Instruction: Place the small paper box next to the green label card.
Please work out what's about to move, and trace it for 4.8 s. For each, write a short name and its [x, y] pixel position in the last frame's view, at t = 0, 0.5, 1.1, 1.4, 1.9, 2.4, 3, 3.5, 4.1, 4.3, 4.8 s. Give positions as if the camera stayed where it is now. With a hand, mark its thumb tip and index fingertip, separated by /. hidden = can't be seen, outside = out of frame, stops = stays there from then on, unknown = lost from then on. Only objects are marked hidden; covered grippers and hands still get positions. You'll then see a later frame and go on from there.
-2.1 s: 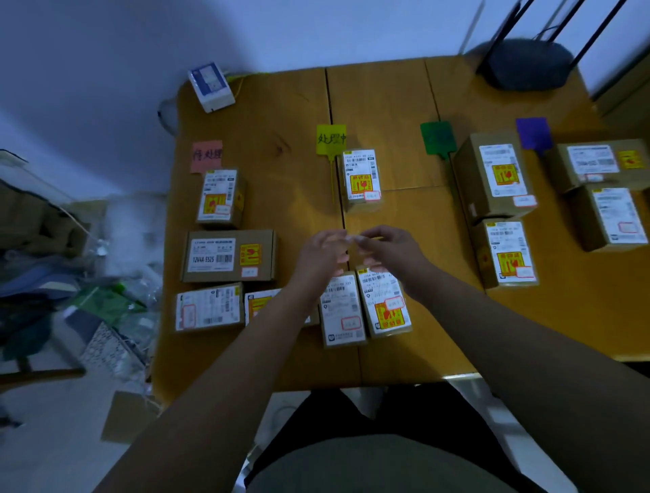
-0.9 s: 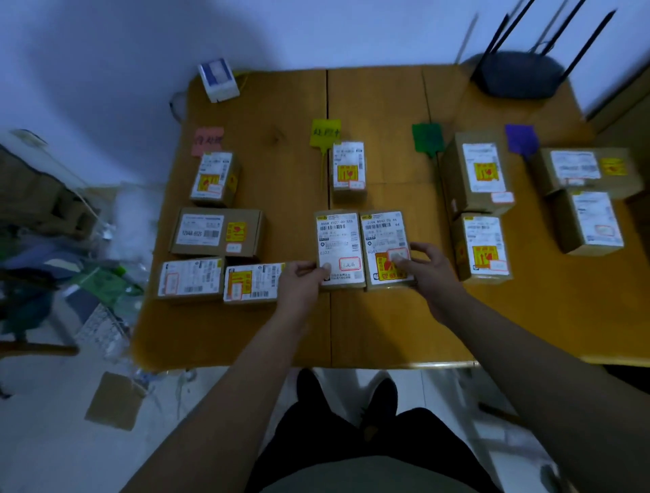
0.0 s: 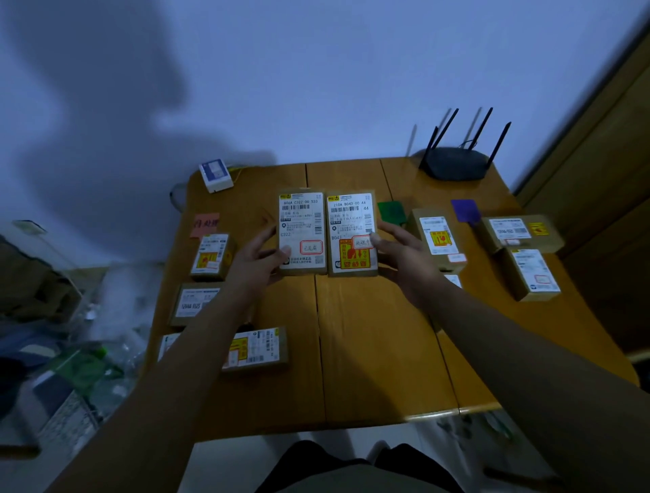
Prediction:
small box with yellow fragile sticker: [351, 233] [363, 244] [409, 266] [405, 268] [364, 261] [367, 248] [357, 236] stops
small box with white label: [302, 232] [314, 241] [362, 257] [359, 262] [311, 271] [320, 255] [310, 258] [331, 239] [419, 231] [457, 249] [501, 292]
left hand: [288, 253]/[277, 228] [300, 262]/[292, 237] [347, 274]/[342, 252] [345, 281]/[337, 256] [303, 292]/[285, 277] [312, 273]/[300, 257] [301, 274]/[291, 262] [322, 255]/[312, 244] [398, 247]/[388, 229] [436, 265]/[427, 246] [481, 298]/[474, 284]
right hand: [372, 240]/[373, 224] [373, 254]/[383, 236] [416, 278]/[425, 261] [411, 277]/[420, 261] [373, 267]/[375, 259] [373, 254]/[379, 248] [362, 238]/[364, 241] [359, 227]/[361, 227] [434, 235]/[430, 220] [473, 251]/[467, 238] [516, 291]/[516, 284]

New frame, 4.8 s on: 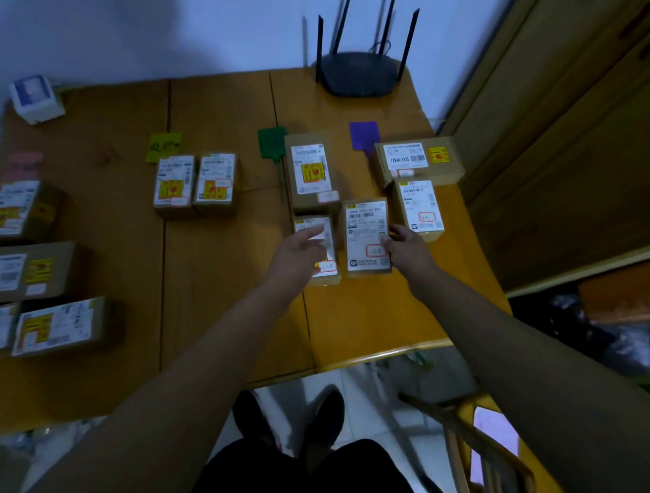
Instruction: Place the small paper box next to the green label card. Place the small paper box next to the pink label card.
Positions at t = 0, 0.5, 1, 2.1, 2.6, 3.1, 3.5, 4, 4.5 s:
small box with white label: [367, 236] [356, 244] [360, 239] stops
small box with yellow fragile sticker: [59, 326] [59, 326] [59, 326] [66, 327] outside outside outside outside outside
left hand: [324, 247]/[324, 230] [322, 253]/[323, 239] [251, 232]/[251, 220] [33, 362]/[45, 310] outside outside outside outside outside
right hand: [382, 235]/[390, 225] [370, 241]/[369, 235] [296, 230]/[301, 221] [82, 352]/[89, 291] outside outside outside/[8, 186] outside/[5, 200] [5, 245]/[46, 220]

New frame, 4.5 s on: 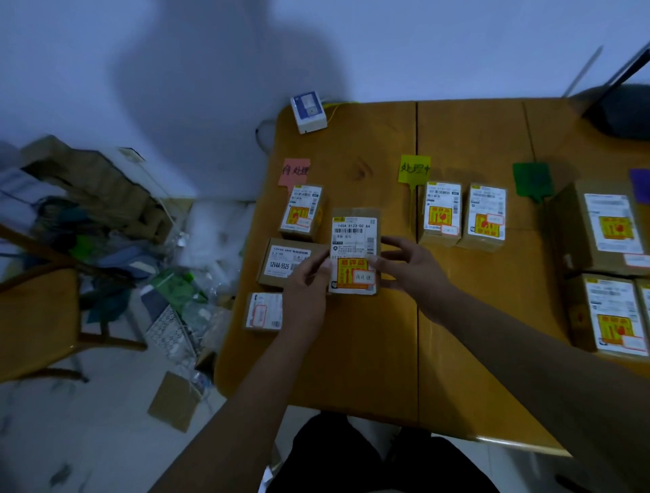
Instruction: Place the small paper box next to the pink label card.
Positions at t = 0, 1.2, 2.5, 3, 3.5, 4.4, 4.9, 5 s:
small box with yellow fragile sticker: [354, 253] [334, 208] stops
flat brown power adapter box: [292, 264] [292, 264] [343, 232] [457, 220] [480, 232] [464, 273] stops
left hand: [330, 261]/[333, 248] [289, 217]/[294, 205] [288, 231]/[285, 224] [389, 225]/[379, 212] [413, 233]/[413, 229] [424, 275]/[409, 263] [372, 271]/[365, 261] [356, 271]/[352, 262]
right hand: [369, 260]/[378, 238] [344, 218]/[362, 208] [389, 228]/[400, 224] [541, 214]/[535, 207] [573, 227]/[558, 224] [505, 278]/[505, 272] [436, 266]/[442, 256] [393, 273]/[399, 263]

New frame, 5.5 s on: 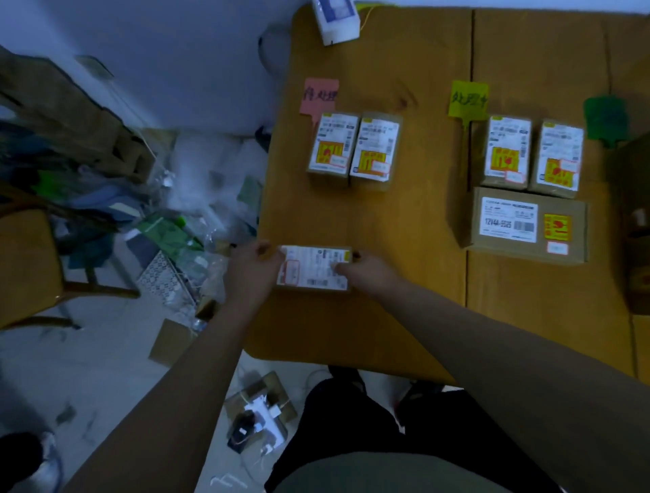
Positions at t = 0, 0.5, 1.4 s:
small box with white label and red-bordered tag: [314, 268] [331, 232] [319, 184]
left hand: [282, 249]/[272, 243] [297, 241]/[310, 247] [297, 191]/[298, 179]
right hand: [332, 262]/[344, 258] [324, 199]/[334, 187] [340, 168]/[354, 150]

